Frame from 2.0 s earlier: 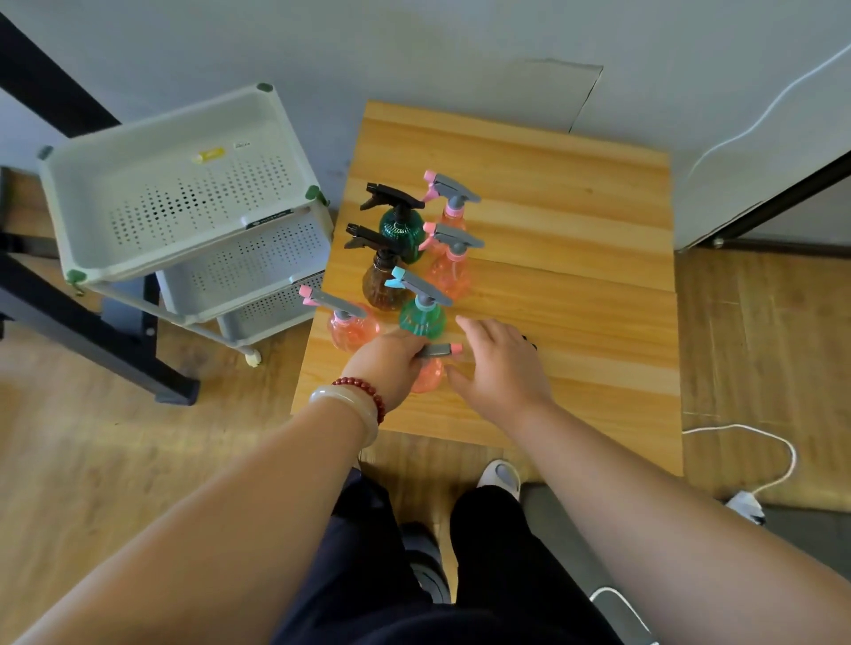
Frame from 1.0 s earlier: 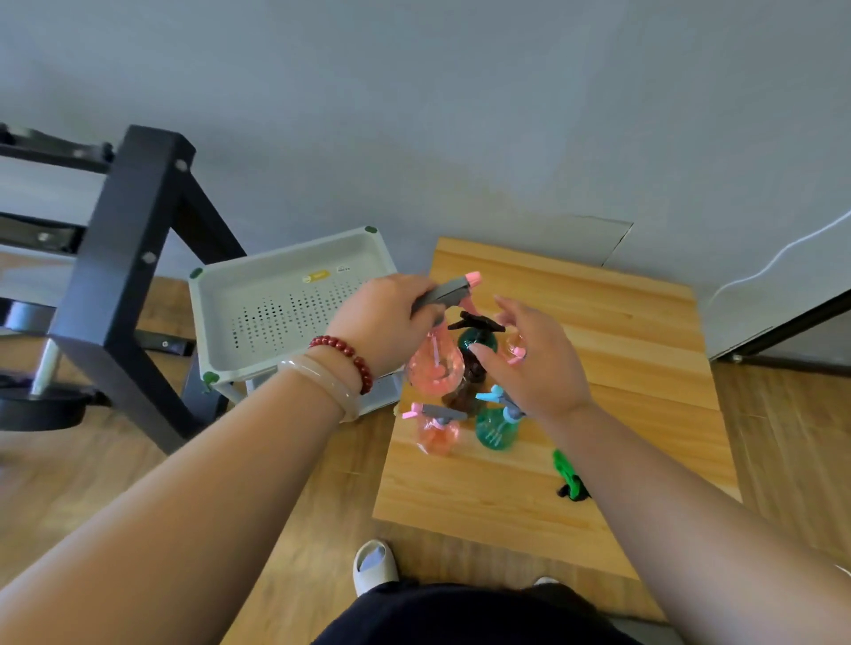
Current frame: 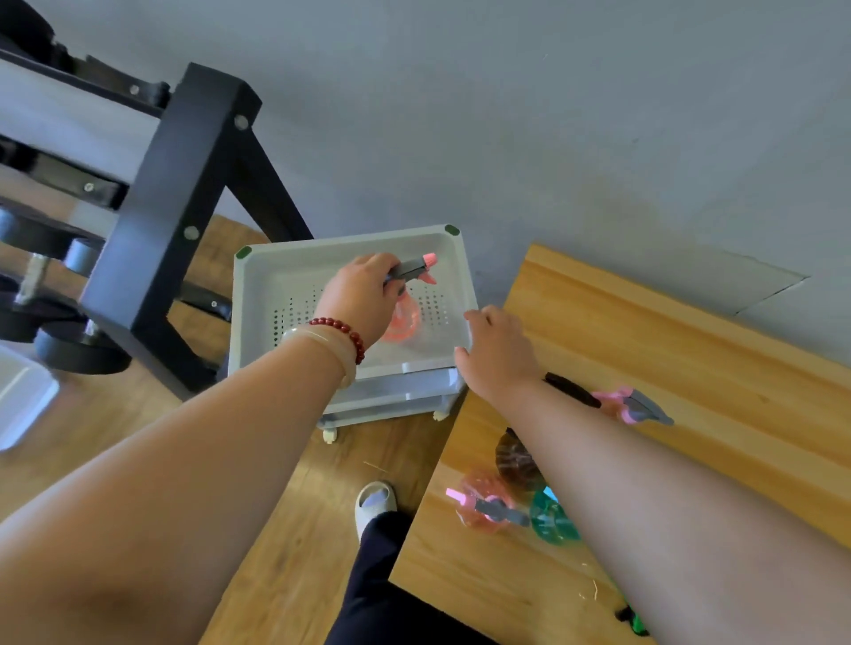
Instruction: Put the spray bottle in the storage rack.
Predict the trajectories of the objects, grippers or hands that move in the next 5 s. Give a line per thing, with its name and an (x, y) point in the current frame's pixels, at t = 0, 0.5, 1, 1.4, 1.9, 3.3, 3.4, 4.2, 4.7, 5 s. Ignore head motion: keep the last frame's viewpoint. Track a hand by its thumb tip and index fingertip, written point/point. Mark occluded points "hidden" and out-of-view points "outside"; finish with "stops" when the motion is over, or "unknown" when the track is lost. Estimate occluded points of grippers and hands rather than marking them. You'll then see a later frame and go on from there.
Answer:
pink spray bottle with gray head: (402, 306) (416, 272) (415, 251) (433, 251) stops
pink spray bottle with gray head: (487, 505) (487, 505) (487, 505) (487, 505) (487, 505) (471, 489) (459, 473) (416, 314) (414, 319) (408, 323)
left hand: (396, 271)/(396, 274) (409, 236)/(413, 234) (407, 212)/(414, 209) (426, 214)/(430, 211) (439, 254)/(453, 225) (474, 468)/(484, 480) (466, 448)/(472, 457) (401, 281)/(412, 294) (411, 292)/(412, 264) (384, 297)/(417, 282)
right hand: (463, 341)/(468, 311) (434, 314)/(466, 276) (441, 328)/(469, 291) (442, 327)/(470, 292) (464, 334)/(493, 298) (528, 423)/(533, 403) (525, 413)/(531, 393) (465, 350)/(476, 346) (442, 351)/(469, 328) (441, 353)/(468, 329)

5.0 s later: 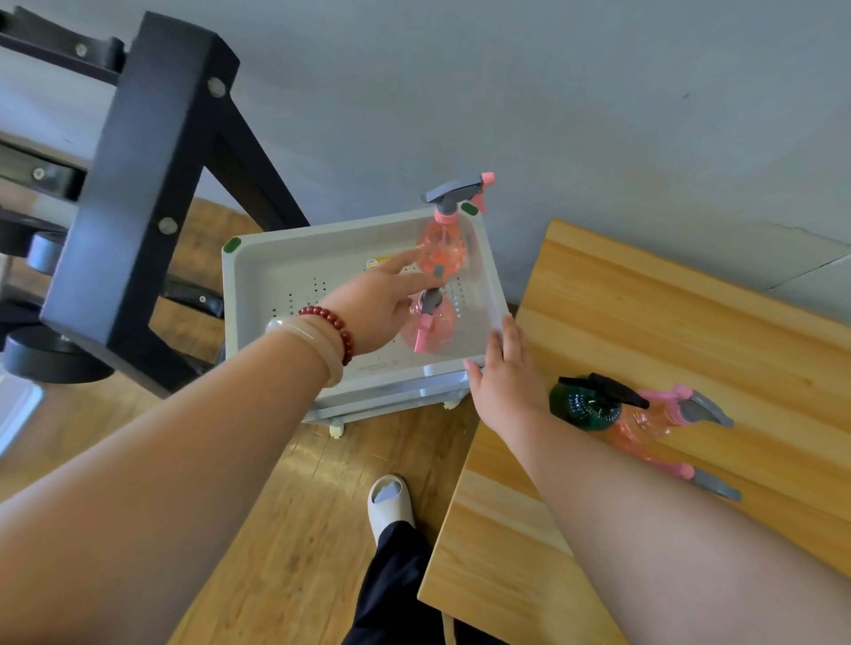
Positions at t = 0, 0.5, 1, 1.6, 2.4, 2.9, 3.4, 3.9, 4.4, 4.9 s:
pink spray bottle with gray head: (428, 319) (435, 309) (455, 289) (467, 290) (453, 292) stops
brown spray bottle with black head: (547, 462) (547, 462) (547, 462) (547, 462) (547, 462) (547, 462) (557, 459) (518, 444) (464, 380) (388, 312)
left hand: (407, 296)/(444, 275) (442, 271)/(434, 266) (467, 243)/(460, 242) (474, 262)/(477, 250) (506, 362)/(509, 323) (618, 481)/(620, 427) (615, 467)/(604, 450) (563, 449)/(552, 434) (475, 370)/(467, 351) (364, 275)/(364, 263)
right hand: (470, 355)/(497, 324) (477, 358)/(495, 323) (480, 359)/(496, 322) (476, 359)/(500, 320) (562, 367)/(571, 342) (648, 421)/(645, 400) (655, 464)/(649, 451) (629, 443)/(626, 428) (551, 387)/(557, 381) (467, 328)/(477, 320)

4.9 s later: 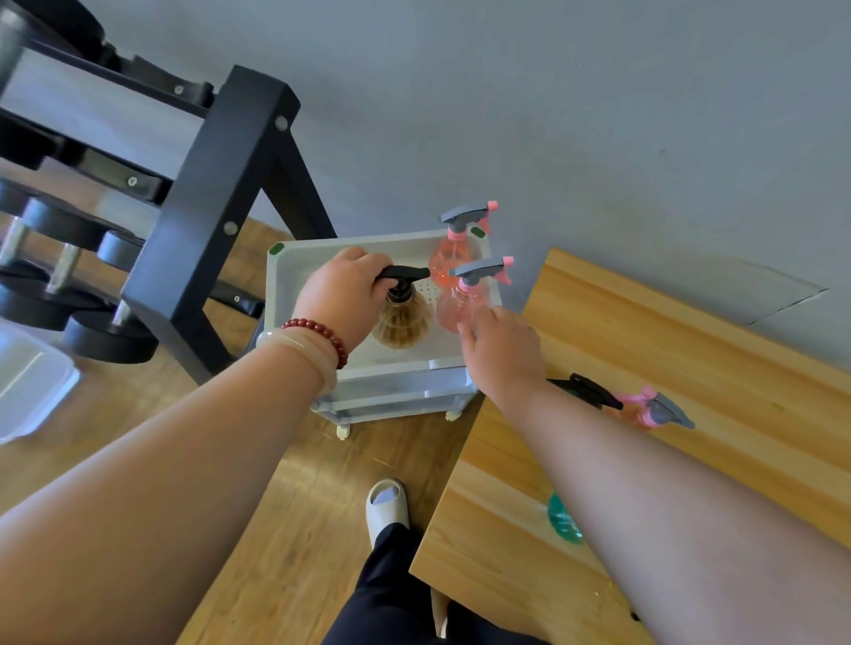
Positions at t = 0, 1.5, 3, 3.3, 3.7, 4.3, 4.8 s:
brown spray bottle with black head: (402, 310) (404, 265) (404, 278) (401, 276) (390, 268) (413, 265) (413, 260)
left hand: (388, 268)/(388, 261) (394, 210)/(392, 215) (374, 240)/(413, 227) (397, 242)/(408, 232) (393, 221)/(387, 219) (391, 244)/(416, 205) (392, 255)/(409, 193)
right hand: (465, 321)/(474, 317) (454, 263)/(468, 236) (451, 271)/(463, 246) (449, 269)/(465, 239) (450, 270)/(463, 240) (449, 267)/(463, 235) (451, 270)/(463, 232)

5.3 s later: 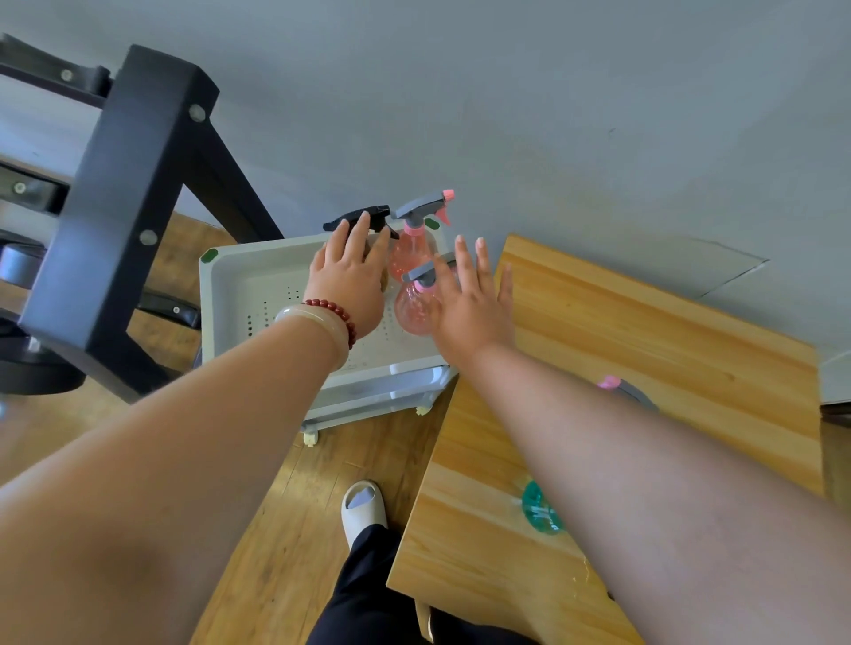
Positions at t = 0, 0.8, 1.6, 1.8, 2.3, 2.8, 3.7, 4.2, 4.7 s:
teal spray bottle with gray and blue head: (540, 508) (540, 508) (554, 506) (545, 496) (468, 439) (394, 368) (369, 314) (365, 323) (351, 326)
left hand: (372, 279)/(382, 221) (515, 430)/(525, 386) (586, 507)/(575, 496) (565, 491)/(553, 482) (482, 438)/(474, 430) (388, 343)/(385, 330) (359, 281)/(345, 248) (360, 314)/(373, 281) (342, 298)/(349, 287)
right hand: (430, 284)/(440, 245) (591, 422)/(599, 405) (602, 447)/(606, 432) (599, 440)/(602, 425) (541, 407)/(550, 389) (466, 361)/(480, 345) (402, 334)/(421, 313) (420, 325)/(435, 301) (379, 310)/(381, 270)

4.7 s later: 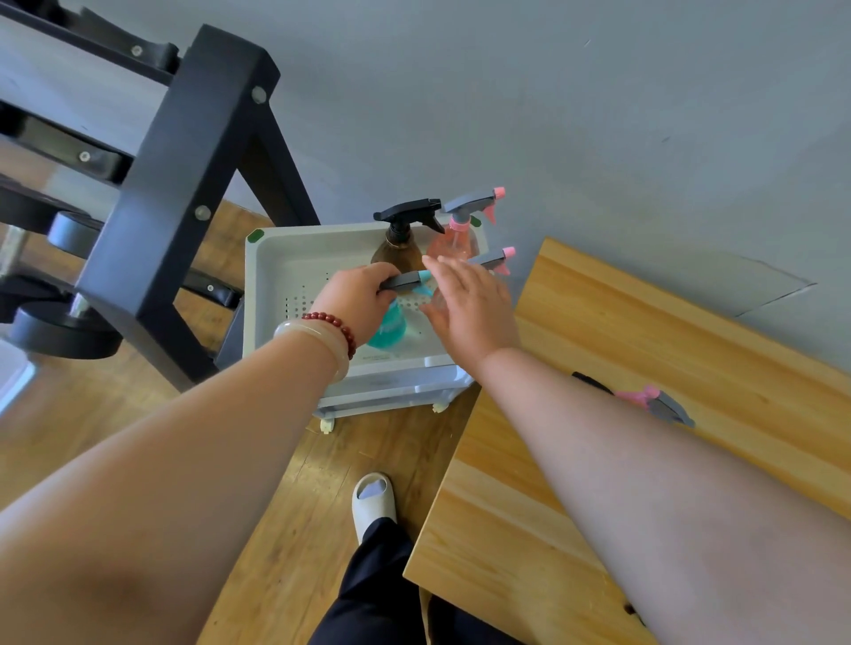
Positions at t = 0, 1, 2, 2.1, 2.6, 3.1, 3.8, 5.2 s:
teal spray bottle with gray and blue head: (390, 315) (408, 303) stops
dark green spray bottle with black head: (590, 386) (590, 386) (590, 386) (590, 386) (579, 414) (563, 414) (539, 423) (334, 295)
left hand: (391, 285)/(396, 275) (436, 325)/(441, 290) (575, 423)/(579, 385) (584, 415)/(590, 373) (598, 396)/(583, 385) (563, 409)/(590, 388) (563, 410)/(548, 397) (325, 262)/(315, 254)
right hand: (426, 300)/(429, 261) (501, 346)/(499, 308) (643, 444)/(639, 422) (657, 446)/(640, 416) (663, 433)/(639, 402) (659, 435)/(638, 407) (640, 437)/(626, 408) (411, 284)/(424, 256)

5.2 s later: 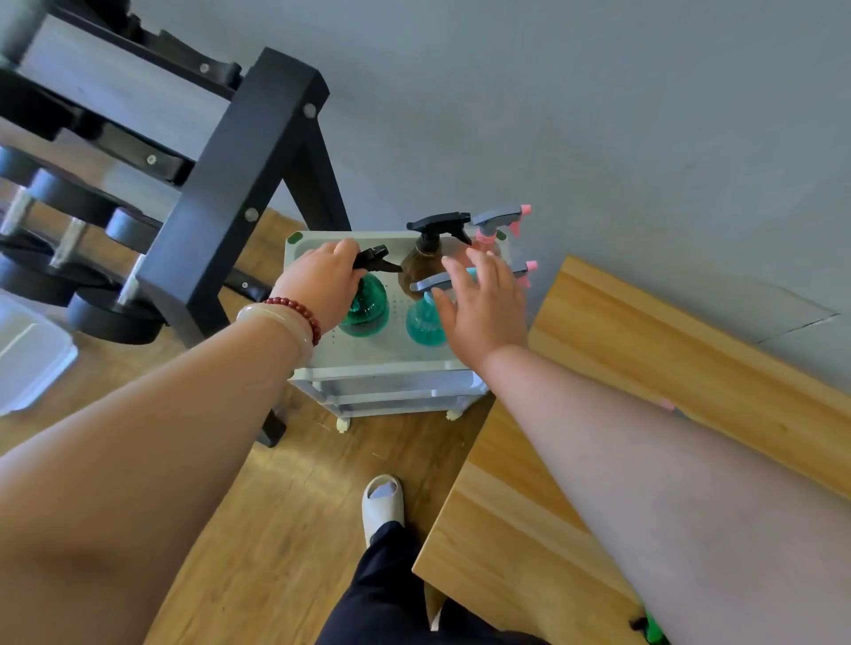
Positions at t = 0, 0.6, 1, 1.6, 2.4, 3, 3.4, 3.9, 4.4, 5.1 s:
dark green spray bottle with black head: (364, 295) (369, 262) (373, 263) (373, 269) (365, 263) stops
pink spray bottle with gray head: (622, 490) (622, 490) (622, 490) (622, 490) (622, 490) (622, 490) (622, 490) (637, 489) (611, 465) (606, 470)
left hand: (361, 263)/(352, 256) (361, 230)/(353, 228) (367, 227)/(362, 225) (373, 235)/(373, 223) (435, 324)/(439, 294) (557, 416)/(567, 383) (645, 481)/(655, 442) (667, 474)/(655, 466) (623, 453)/(630, 432) (604, 455)/(628, 402)
right hand: (438, 288)/(452, 263) (432, 265)/(442, 254) (434, 262)/(445, 264) (430, 261)/(445, 254) (535, 346)/(545, 317) (641, 437)/(646, 408) (707, 481)/(689, 456) (704, 483)/(697, 481) (674, 479)/(667, 459) (666, 477)/(653, 461)

